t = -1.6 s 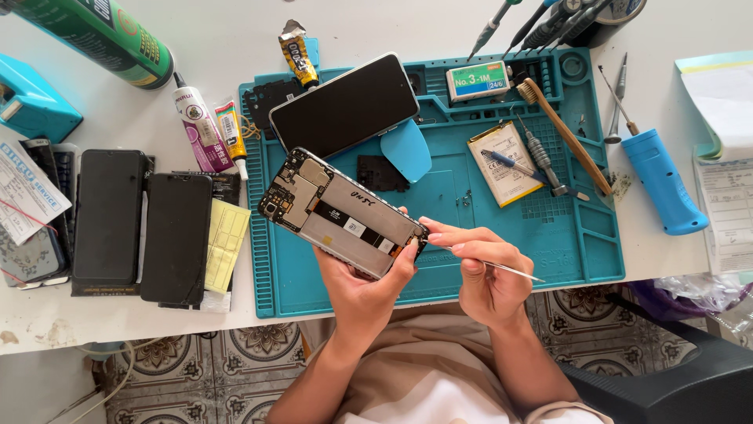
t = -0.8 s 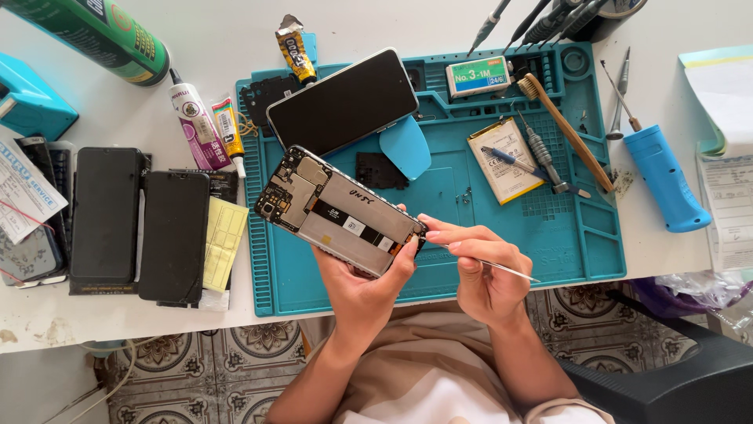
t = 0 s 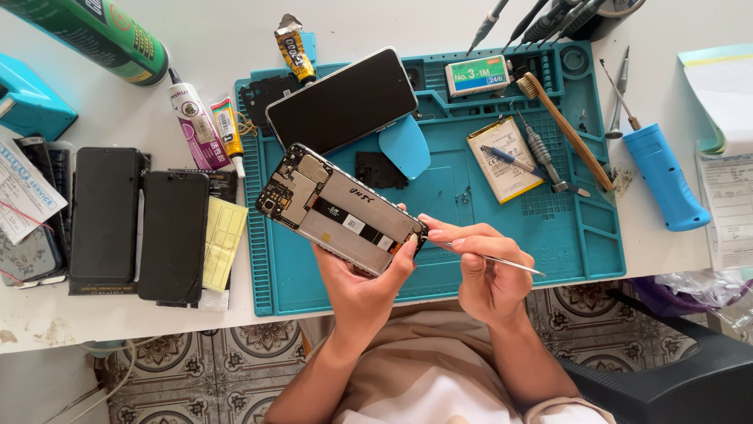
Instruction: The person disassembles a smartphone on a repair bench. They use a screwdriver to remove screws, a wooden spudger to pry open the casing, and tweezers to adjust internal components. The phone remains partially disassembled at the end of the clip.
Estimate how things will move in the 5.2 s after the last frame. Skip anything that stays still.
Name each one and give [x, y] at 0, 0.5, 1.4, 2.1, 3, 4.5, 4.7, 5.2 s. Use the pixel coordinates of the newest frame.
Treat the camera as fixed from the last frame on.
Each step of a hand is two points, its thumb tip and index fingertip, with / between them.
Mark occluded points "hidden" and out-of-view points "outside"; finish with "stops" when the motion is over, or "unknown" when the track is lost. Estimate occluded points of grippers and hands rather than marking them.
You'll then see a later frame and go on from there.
opened smartphone with exposed internals: [341, 214] [341, 215] [341, 216] [340, 215] [340, 215] [340, 214] [339, 214] [318, 230]
left hand: [410, 245]/[352, 203] [410, 246]/[353, 206] [411, 247]/[350, 204] [410, 246]/[349, 203] [410, 243]/[352, 203] [410, 244]/[353, 204] [409, 245]/[349, 203] [389, 241]/[324, 209]
right hand: [469, 257]/[459, 241] [468, 255]/[457, 242] [464, 256]/[455, 244] [463, 255]/[455, 244] [465, 257]/[456, 243] [463, 254]/[454, 242] [474, 255]/[461, 239] [466, 272]/[456, 249]

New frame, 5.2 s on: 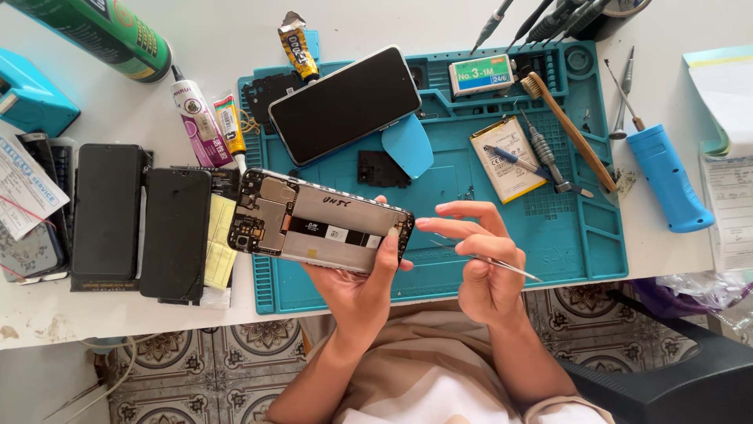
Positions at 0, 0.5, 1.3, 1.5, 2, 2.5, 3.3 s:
opened smartphone with exposed internals: [321, 224] [331, 220] [333, 219] [332, 218] [385, 203] stops
metal tweezers: [486, 259] [484, 262] [494, 247] [501, 250] [515, 242] [498, 261] [496, 263]
left hand: [392, 236]/[327, 203] [400, 239]/[347, 210] [404, 237]/[353, 201] [403, 237]/[352, 201] [409, 243]/[367, 186] [397, 238]/[328, 183] [415, 245]/[333, 179]
right hand: [469, 266]/[459, 243] [465, 267]/[457, 246] [484, 255]/[467, 239] [483, 247]/[473, 229] [505, 249]/[495, 234] [488, 260]/[475, 256] [487, 262]/[475, 257]

